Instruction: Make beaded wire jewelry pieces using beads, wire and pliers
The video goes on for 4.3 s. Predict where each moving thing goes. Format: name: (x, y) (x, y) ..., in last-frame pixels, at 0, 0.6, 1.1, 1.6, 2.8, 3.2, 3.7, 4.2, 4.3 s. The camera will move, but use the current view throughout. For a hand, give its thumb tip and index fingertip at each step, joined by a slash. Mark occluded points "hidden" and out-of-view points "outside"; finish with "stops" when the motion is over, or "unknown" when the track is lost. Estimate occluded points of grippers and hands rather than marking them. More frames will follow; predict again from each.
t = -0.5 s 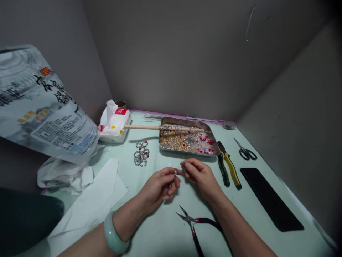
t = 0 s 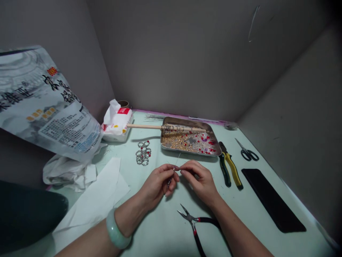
beaded wire ring with loose wire ends: (176, 171) (177, 172) (178, 174) (180, 176) (181, 178) (177, 172) (177, 170) (176, 173) (175, 174)
left hand: (176, 170)/(178, 170) (176, 168)/(177, 175) (179, 170)/(180, 177) (179, 179)/(180, 190) (180, 177)/(183, 184) (176, 170)/(179, 176) (177, 168)/(182, 172) (177, 170)/(178, 169) (177, 170)/(177, 168)
right hand: (184, 171)/(180, 171) (184, 176)/(178, 173) (185, 172)/(182, 175) (183, 170)/(183, 175) (186, 169)/(188, 173) (186, 175)/(183, 177) (187, 174)/(184, 175) (180, 179)/(177, 178) (176, 181)/(174, 180)

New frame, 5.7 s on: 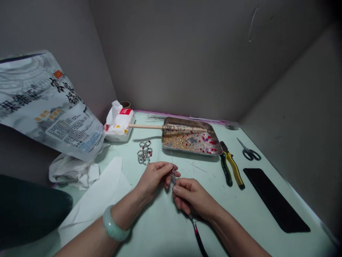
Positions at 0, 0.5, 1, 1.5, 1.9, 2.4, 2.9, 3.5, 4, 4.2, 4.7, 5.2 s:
beaded wire ring with loose wire ends: (173, 178) (173, 176) (176, 176) (181, 181) (181, 185) (189, 178) (189, 178) (190, 180) (193, 188) (193, 190) (193, 181) (190, 180)
left hand: (174, 163)/(178, 170) (173, 162)/(178, 168) (177, 165)/(181, 167) (188, 175)/(189, 175) (189, 176)/(187, 176) (195, 172)/(194, 172) (193, 174)/(191, 172) (193, 175)/(192, 174) (196, 179)/(192, 183) (200, 184)/(197, 190) (199, 181)/(197, 188) (193, 178)/(192, 185)
right hand: (172, 187)/(176, 197) (174, 183)/(176, 193) (175, 183)/(174, 191) (177, 188)/(175, 196) (181, 191)/(181, 201) (192, 172)/(190, 180) (192, 175)/(189, 183) (194, 176)/(190, 184) (195, 175)/(191, 175) (195, 175)/(193, 180) stops

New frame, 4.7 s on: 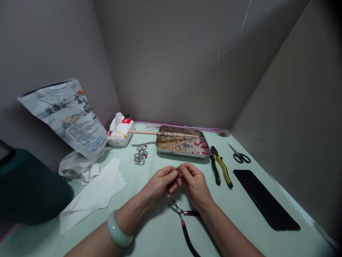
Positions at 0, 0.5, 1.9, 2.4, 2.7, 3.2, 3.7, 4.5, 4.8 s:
left hand: (181, 170)/(181, 178) (177, 169)/(177, 177) (177, 170)/(178, 178) (177, 167)/(177, 176) (175, 169)/(175, 169) (179, 169)/(177, 169) (177, 168)/(178, 169) (179, 170)/(178, 174) (180, 172)/(181, 176)
right hand: (180, 166)/(180, 173) (179, 168)/(178, 172) (185, 170)/(176, 162) (180, 171)/(174, 169) (179, 171)/(175, 167) (178, 169)/(177, 174) (179, 169)/(180, 171) stops

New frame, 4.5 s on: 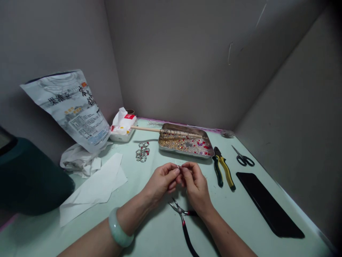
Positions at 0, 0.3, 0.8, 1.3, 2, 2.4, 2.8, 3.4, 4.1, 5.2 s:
beaded wire ring with loose wire ends: (180, 169) (181, 171) (181, 172) (182, 172) (185, 175) (182, 172) (179, 170) (178, 165) stops
left hand: (183, 169)/(181, 173) (184, 171)/(184, 176) (181, 174)/(181, 182) (184, 173)/(184, 180) (189, 179)/(187, 189) (183, 173)/(185, 180) (181, 168)/(181, 175) (178, 165)/(178, 167) (177, 166)/(177, 169) (177, 165)/(179, 165)
right hand: (184, 168)/(182, 168) (185, 168)/(182, 169) (182, 166)/(180, 171) (186, 164)/(182, 167) (186, 168)/(185, 172) (186, 165)/(187, 171) (184, 174)/(180, 173) (185, 170)/(180, 165) (178, 176)/(177, 164) (183, 173)/(180, 173)

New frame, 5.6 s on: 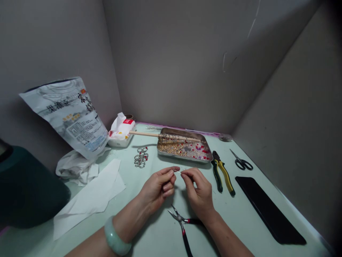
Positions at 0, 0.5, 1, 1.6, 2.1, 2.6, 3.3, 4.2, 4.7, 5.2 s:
beaded wire ring with loose wire ends: (177, 172) (178, 172) (177, 174) (179, 175) (180, 174) (179, 175) (182, 179) (179, 182) (178, 176) (181, 178)
left hand: (176, 172)/(179, 170) (178, 175)/(181, 173) (177, 173)/(179, 170) (177, 178)/(182, 175) (180, 176)/(183, 177) (180, 176)/(181, 179) (182, 182)/(186, 187) (178, 182)/(181, 188) (180, 177)/(181, 183) (183, 182)/(183, 187)
right hand: (185, 176)/(181, 177) (187, 174)/(184, 176) (184, 179)/(180, 179) (187, 175)/(184, 177) (191, 169)/(188, 168) (183, 175)/(181, 174) (183, 175)/(181, 175) (184, 179)/(182, 180) (183, 175)/(183, 180) (184, 176)/(185, 180)

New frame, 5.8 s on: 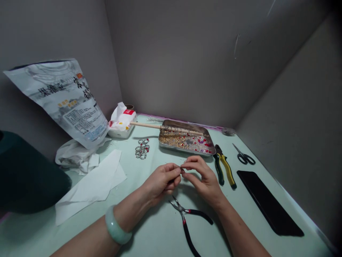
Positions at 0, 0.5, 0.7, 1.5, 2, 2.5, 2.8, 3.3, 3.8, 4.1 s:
left hand: (183, 169)/(182, 174) (184, 170)/(181, 175) (185, 170)/(181, 175) (182, 171)/(182, 177) (181, 167)/(182, 166) (179, 166)/(181, 170) (179, 166)/(181, 170) (180, 167)/(178, 169) (180, 164)/(179, 170) (180, 164)/(178, 173)
right hand: (185, 172)/(181, 167) (186, 173)/(184, 169) (186, 173)/(185, 170) (185, 166)/(185, 170) (176, 172)/(176, 177) (176, 173)/(176, 179) (178, 172)/(177, 179) (179, 172)/(177, 180) (180, 170)/(178, 182) (182, 169)/(182, 181)

